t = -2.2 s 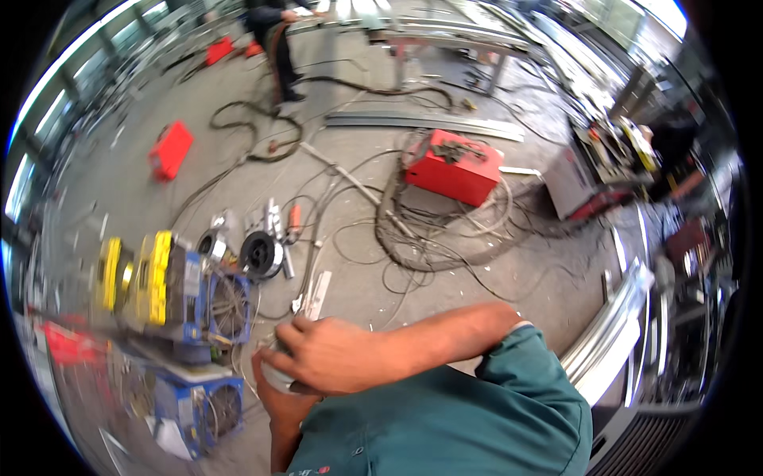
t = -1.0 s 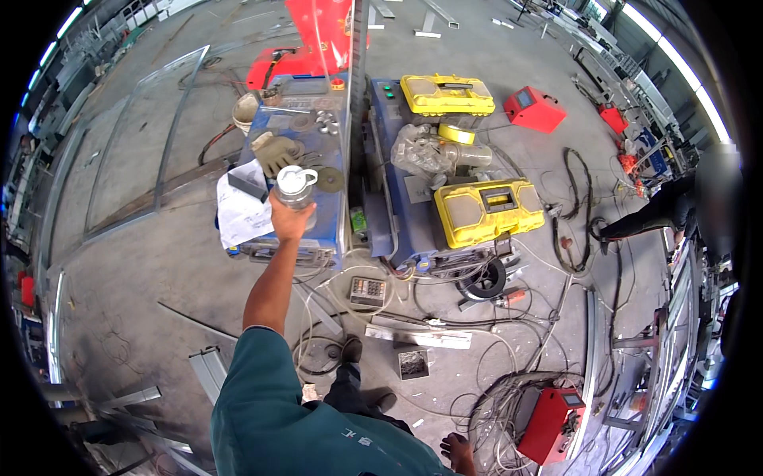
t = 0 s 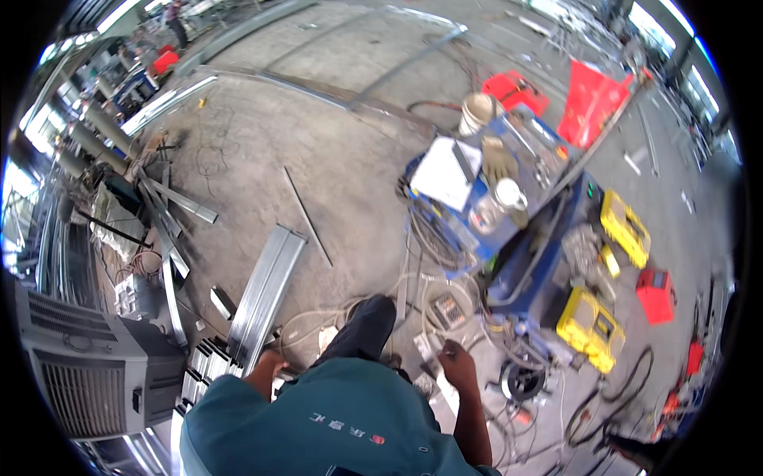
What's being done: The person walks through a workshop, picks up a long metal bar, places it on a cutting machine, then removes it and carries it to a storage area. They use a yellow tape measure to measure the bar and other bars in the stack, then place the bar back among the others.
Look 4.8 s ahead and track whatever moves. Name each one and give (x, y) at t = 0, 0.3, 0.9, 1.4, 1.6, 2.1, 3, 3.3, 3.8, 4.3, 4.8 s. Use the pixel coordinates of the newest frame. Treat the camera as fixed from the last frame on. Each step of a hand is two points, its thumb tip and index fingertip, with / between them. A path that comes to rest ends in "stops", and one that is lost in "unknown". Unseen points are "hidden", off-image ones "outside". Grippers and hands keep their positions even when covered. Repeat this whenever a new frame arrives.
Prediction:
left hand: (288, 365)/(283, 367) (308, 326)/(300, 329) (272, 184)/(268, 185) (259, 154)/(255, 161) (256, 161)/(252, 173) (223, 135)/(222, 145) (180, 112)/(180, 119) (152, 117)/(151, 123) (143, 116)/(143, 122) (131, 119)/(131, 124) (110, 131)/(111, 135)
right hand: (439, 354)/(447, 346) (381, 278)/(385, 260) (203, 97)/(199, 97) (205, 64)/(200, 68) (211, 68)/(206, 73) (284, 73)/(289, 75) (193, 71)/(196, 72) (194, 75)/(195, 76) (166, 82)/(167, 83) (106, 76)/(105, 76) (95, 93)/(94, 93)

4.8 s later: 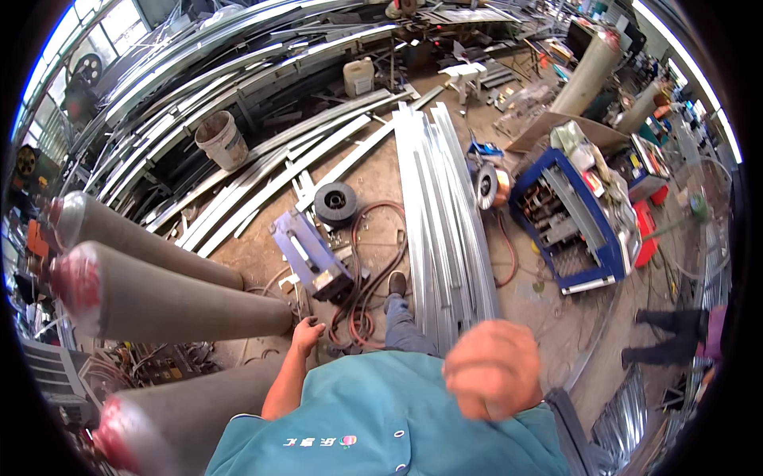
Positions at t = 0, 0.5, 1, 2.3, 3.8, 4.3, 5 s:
long silver metal bar: hidden (239, 77) (239, 77) (239, 77) (239, 77) (374, 31) (376, 32)
left hand: (323, 327)/(317, 321) (332, 264)/(326, 269) (336, 118)/(328, 122) (381, 64)/(377, 67) (406, 42)/(404, 44) (385, 33)/(387, 35) (387, 33)/(388, 34)
right hand: (451, 379)/(446, 380) (444, 130)/(439, 127) (448, 91)/(446, 92) (465, 68)/(465, 71) (453, 43)/(455, 44) stops

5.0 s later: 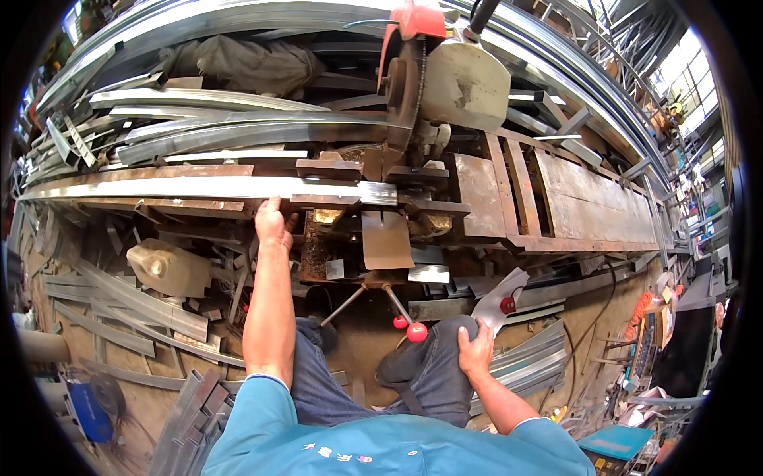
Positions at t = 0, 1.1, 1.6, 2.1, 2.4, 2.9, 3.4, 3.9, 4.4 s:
long silver metal bar: (215, 188) (234, 193) (258, 197) (274, 198) (284, 199) (284, 201) (280, 198) (279, 195) (269, 195)
left hand: (271, 191)/(279, 193) (242, 192)/(251, 192) (241, 194)/(257, 194) (267, 198)/(278, 196) (228, 197)/(241, 195) (232, 191)/(242, 188) stops
right hand: (462, 332)/(480, 320) (460, 334)/(479, 322) (454, 332)/(474, 319) (447, 328)/(467, 314) (451, 329)/(471, 316) (456, 330)/(474, 318) stops

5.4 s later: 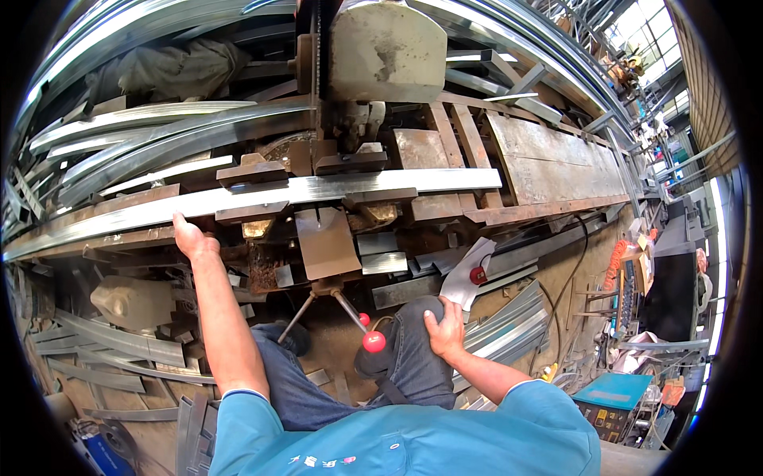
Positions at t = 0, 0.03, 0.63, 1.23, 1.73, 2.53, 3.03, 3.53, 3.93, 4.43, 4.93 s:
long silver metal bar: (209, 202) (208, 203) (207, 202) (235, 196) (218, 199) (163, 195) (90, 261) (70, 370) (86, 432) (95, 438) (102, 439)
left hand: (174, 210)/(184, 203) (174, 210)/(184, 203) (175, 210)/(185, 204) (200, 203)/(211, 200) (204, 202)/(213, 194) (190, 188)/(200, 188) (150, 218)/(168, 245) (84, 360)/(73, 316) (101, 414)/(78, 382) (114, 430)/(95, 401) (125, 422)/(108, 400)
right hand: (426, 315)/(443, 298) (427, 315)/(443, 298) (428, 315)/(443, 298) (417, 313)/(434, 296) (421, 313)/(438, 296) (436, 304)/(450, 290) (507, 247)/(569, 196) (603, 316)/(611, 280) (522, 414)/(529, 384) (488, 370)/(490, 360) (445, 395)/(452, 382)

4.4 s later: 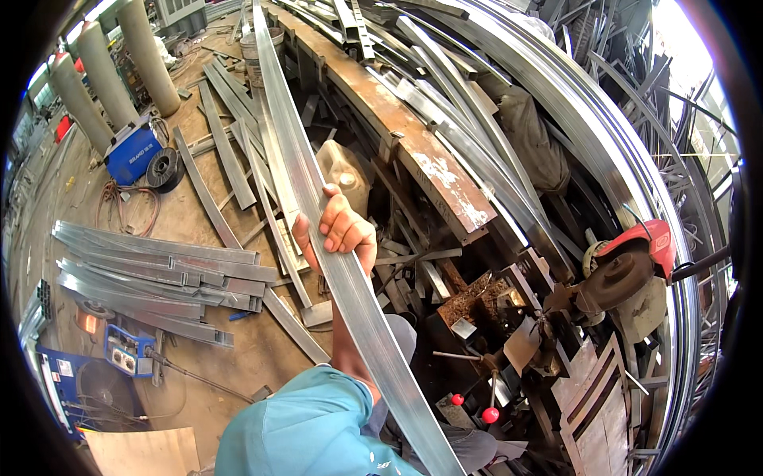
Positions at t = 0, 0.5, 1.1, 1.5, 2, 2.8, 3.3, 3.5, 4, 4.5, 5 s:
long silver metal bar: (312, 196) (273, 191) (258, 194) (245, 183) (248, 198) (269, 147) stops
left hand: (300, 215)/(328, 189) (269, 212)/(289, 190) (281, 229)/(307, 219) (317, 305)/(327, 306) (284, 282)/(280, 279) (386, 334)/(376, 305) (344, 369)/(328, 362) (309, 344)/(299, 333) (183, 466)/(183, 468) (213, 408)/(218, 412) (113, 221)/(113, 225)
right hand: outside outside (356, 386)/(390, 372) (279, 270)/(305, 253) (363, 362)/(375, 339) (410, 394)/(417, 372) (490, 389)/(491, 362) (511, 349)/(513, 331) (322, 170)/(334, 160) (265, 129)/(281, 128) (239, 70)/(250, 77)

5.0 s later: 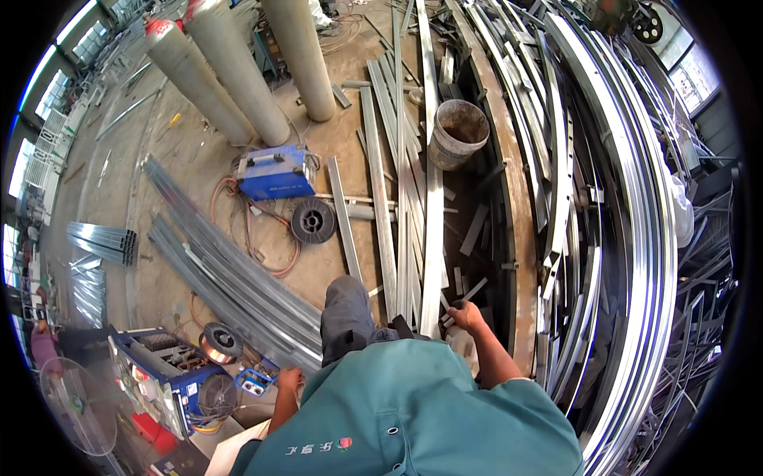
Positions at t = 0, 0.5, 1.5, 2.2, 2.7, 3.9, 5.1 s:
left hand: (300, 368)/(300, 370) (279, 204)/(277, 204) (321, 115)/(318, 118) outside/(341, 2) outside outside outside
right hand: (450, 310)/(455, 305) (434, 218)/(440, 223) (447, 48)/(451, 53) (426, 30)/(427, 34) (405, 8)/(405, 9) outside outside

